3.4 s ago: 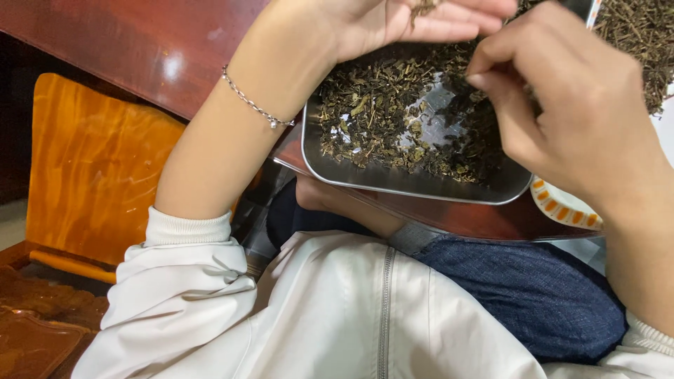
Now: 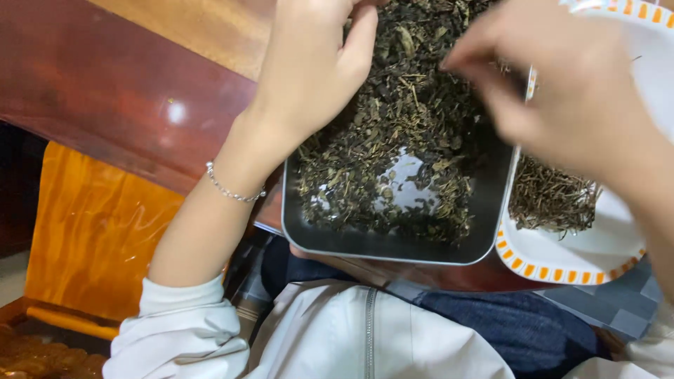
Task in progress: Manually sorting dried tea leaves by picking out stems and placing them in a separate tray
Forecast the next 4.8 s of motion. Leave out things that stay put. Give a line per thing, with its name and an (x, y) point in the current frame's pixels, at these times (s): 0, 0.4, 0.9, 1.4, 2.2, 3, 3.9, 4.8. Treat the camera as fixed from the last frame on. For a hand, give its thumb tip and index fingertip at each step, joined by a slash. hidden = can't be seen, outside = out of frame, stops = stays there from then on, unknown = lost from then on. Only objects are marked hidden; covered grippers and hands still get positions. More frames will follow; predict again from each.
left hand: (363, 6)/(368, 14) (388, 33)/(417, 24) (403, 71)/(416, 69) (405, 75)/(416, 76) (382, 130)/(391, 140) (438, 110)/(440, 111) (393, 117)/(399, 112) (394, 131)/(398, 128)
right hand: (458, 71)/(449, 73) (454, 86)/(460, 71) (481, 94)/(483, 93) (474, 101)/(482, 94) (485, 89)/(485, 109) (440, 119)/(439, 117) (414, 175)/(410, 165) (485, 75)/(494, 97)

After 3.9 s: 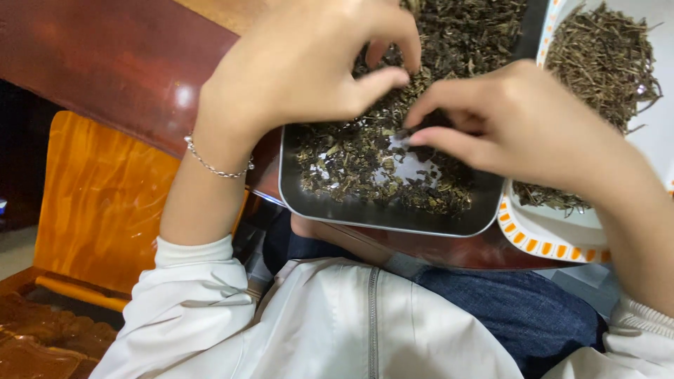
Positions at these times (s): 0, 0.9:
left hand: (398, 78)/(403, 72) (398, 95)/(402, 92)
right hand: (417, 143)/(414, 133) (497, 33)/(506, 58)

